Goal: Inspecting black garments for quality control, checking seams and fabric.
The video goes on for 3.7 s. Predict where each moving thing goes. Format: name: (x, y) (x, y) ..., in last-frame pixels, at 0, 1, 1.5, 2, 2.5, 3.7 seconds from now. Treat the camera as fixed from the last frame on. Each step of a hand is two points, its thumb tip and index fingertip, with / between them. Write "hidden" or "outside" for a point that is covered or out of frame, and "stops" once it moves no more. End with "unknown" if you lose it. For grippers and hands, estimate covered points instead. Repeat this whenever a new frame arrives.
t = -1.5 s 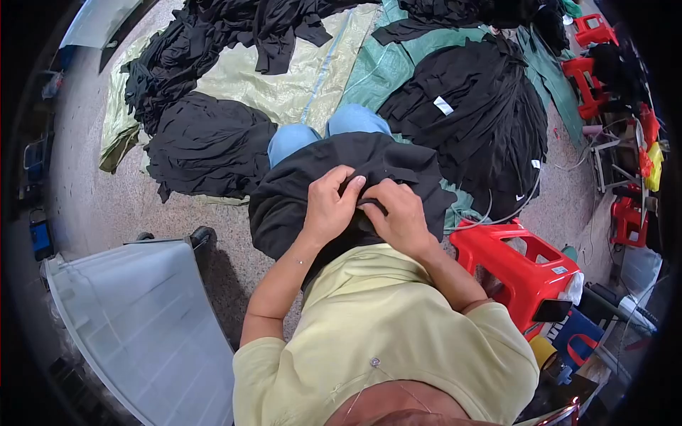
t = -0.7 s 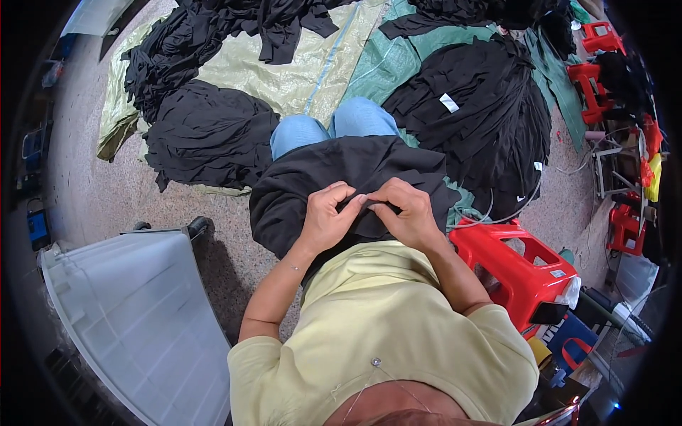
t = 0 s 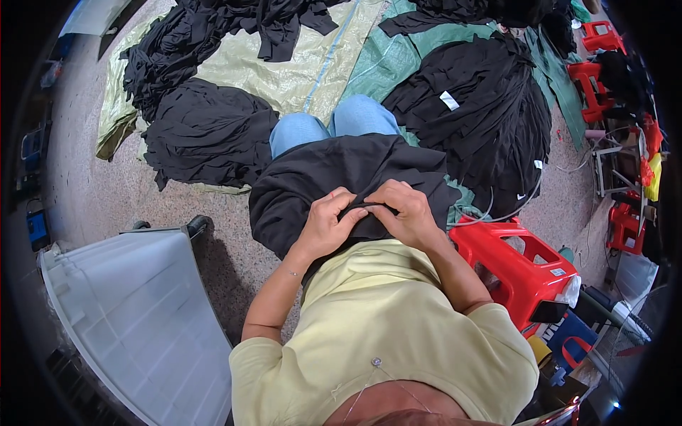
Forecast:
left hand: (362, 209)/(357, 202) (352, 188)/(349, 210) (381, 172)/(384, 176) (369, 178)/(372, 181) (368, 189)/(371, 191) (367, 196)/(371, 201)
right hand: (375, 207)/(373, 200) (387, 204)/(394, 200) (390, 209)/(391, 200) (383, 206)/(382, 199) (382, 206)/(386, 191) (384, 207)/(379, 194)

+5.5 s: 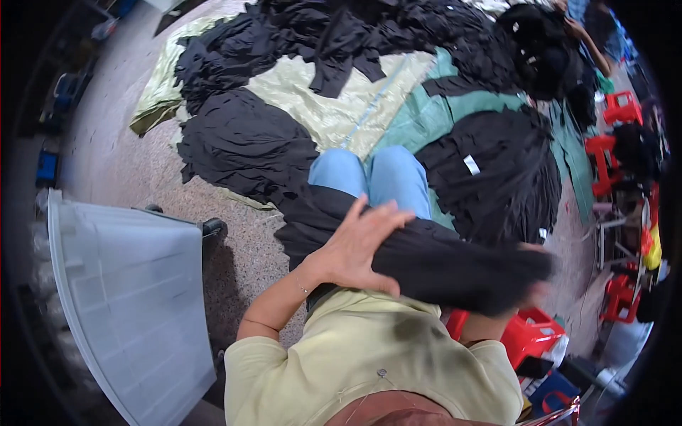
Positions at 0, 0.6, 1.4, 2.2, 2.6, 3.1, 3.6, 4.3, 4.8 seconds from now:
black garment: (400, 253) (194, 28) hidden hidden hidden hidden hidden hidden hidden
black garment: hidden (339, 260) (366, 241) (382, 243) (400, 223) (386, 220) (372, 193) (399, 183) (368, 189)
left hand: (396, 289)/(406, 218) (150, 59)/(114, 44) (383, 241)/(383, 235) (359, 259)/(359, 250) (379, 240)/(378, 213) (277, 192)/(272, 171) (391, 199)/(389, 198) (407, 198)/(399, 192) (391, 187)/(390, 195)
right hand: (486, 266)/(492, 256) (381, 95)/(393, 24) (449, 252)/(458, 244) (448, 239)/(450, 250) (517, 195)/(495, 198) (538, 193)/(514, 179) (437, 190)/(437, 167) (450, 156)/(447, 144) (387, 214)/(401, 203)

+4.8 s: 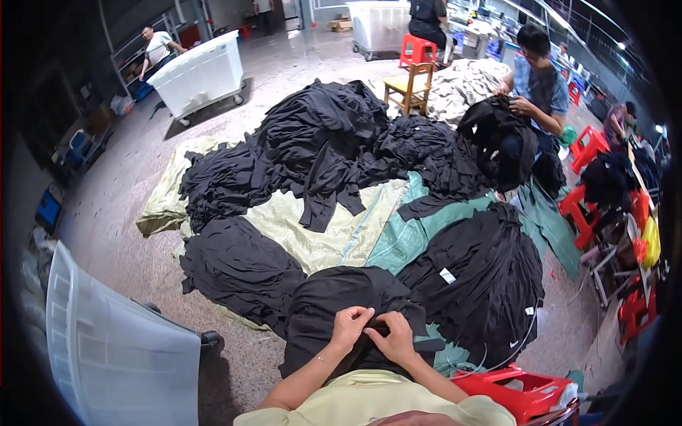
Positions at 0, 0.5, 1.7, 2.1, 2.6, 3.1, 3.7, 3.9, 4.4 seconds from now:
left hand: (371, 309)/(371, 315) (371, 299)/(366, 297) (367, 328)/(368, 333) (366, 329)/(368, 333) (367, 334)/(367, 334) (366, 336)/(368, 338) (365, 341)/(366, 338) (366, 340)/(365, 337) (365, 332)/(363, 345)
right hand: (369, 330)/(380, 320) (378, 318)/(382, 311) (374, 334)/(373, 330) (373, 338)/(372, 332) (373, 339)/(372, 333) (372, 341)/(371, 336) (373, 340)/(373, 335) (372, 336)/(371, 336) (366, 349)/(369, 346)

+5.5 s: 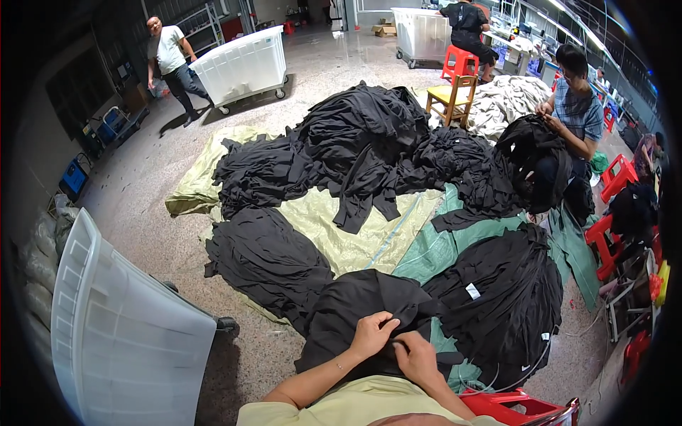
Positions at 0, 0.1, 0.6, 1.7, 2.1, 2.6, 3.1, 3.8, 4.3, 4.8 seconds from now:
black garment: (371, 319) (370, 320) (370, 320) (358, 323) (355, 323) (358, 326) (368, 321) (366, 321) (358, 323) (355, 322)
left hand: (398, 320)/(393, 320) (396, 324)/(390, 324) (390, 328)/(388, 331) (402, 338)/(396, 338) (399, 339)/(396, 336) (399, 334)/(397, 336) (399, 333)/(390, 342) (395, 325)/(399, 327) (398, 331)/(396, 334) (394, 329)/(379, 334)
right hand: (397, 346)/(397, 342) (407, 340)/(408, 338) (401, 343)/(404, 337) (404, 342)/(406, 338) (405, 336)/(405, 334) (402, 337)/(401, 341) (387, 357)/(389, 351) (405, 346)/(405, 339) (400, 349)/(403, 347) (394, 353)/(395, 348)

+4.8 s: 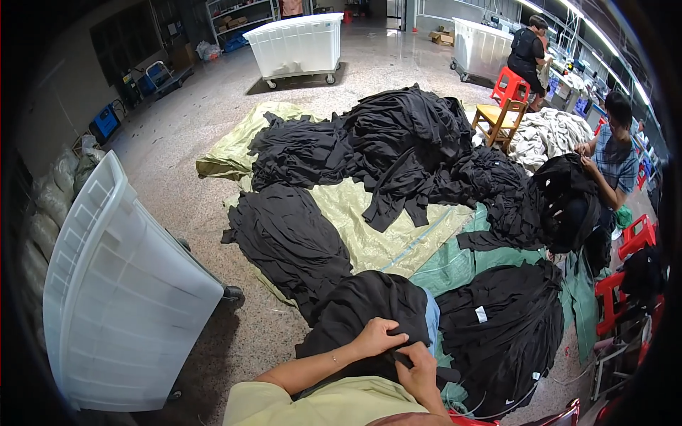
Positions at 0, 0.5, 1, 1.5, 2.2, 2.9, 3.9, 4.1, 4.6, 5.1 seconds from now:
black garment: (369, 319) (366, 321) (367, 321) (366, 323) (370, 325) (414, 353) (342, 293) (282, 131) hidden hidden
black garment: hidden hidden hidden hidden hidden hidden (371, 360) (371, 360) (371, 360) (406, 369)
left hand: (404, 334)/(387, 336) (401, 345)/(401, 347) (395, 348)/(386, 347) (401, 352)/(384, 347) (398, 334)/(395, 338) (384, 387)/(416, 321) (287, 258)/(296, 246) (251, 117)/(247, 94) (345, 300)/(346, 299) (368, 354)/(370, 348)
right hand: (400, 358)/(402, 353) (405, 351)/(411, 349) (400, 356)/(405, 353) (403, 354)/(407, 349) (404, 339)/(405, 331) (502, 401)/(498, 407) (472, 295)/(466, 282) (397, 298)/(390, 274) (428, 360)/(439, 341) (448, 374)/(451, 370)

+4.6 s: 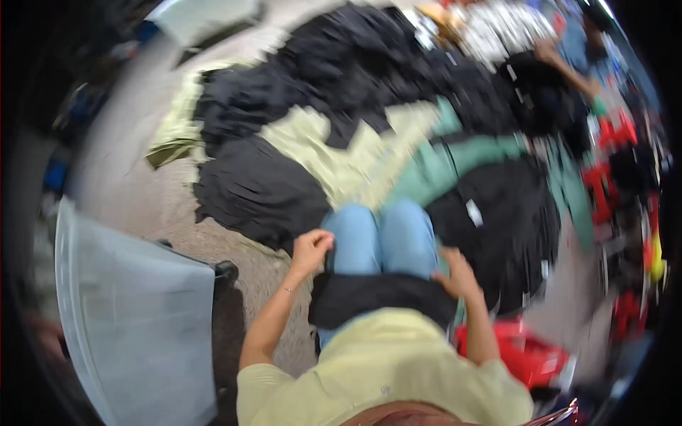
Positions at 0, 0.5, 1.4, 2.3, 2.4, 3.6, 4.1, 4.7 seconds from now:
black garment: (382, 296) (416, 295) (390, 240) (390, 262) (387, 260) (394, 258) (396, 268) (389, 265)
left hand: (330, 235)/(331, 234) (371, 288)/(371, 281) (388, 271)/(383, 265) (380, 264)/(381, 268) (380, 261)/(381, 266) (383, 256)/(379, 256) (408, 253)/(403, 249) (391, 271)/(392, 274)
right hand: (434, 276)/(440, 253) (459, 286)/(461, 280) (440, 243)/(447, 237) (436, 228)/(440, 221) (426, 239)/(432, 233) (383, 287)/(386, 282) (400, 280)/(404, 274) (396, 283)/(399, 276)

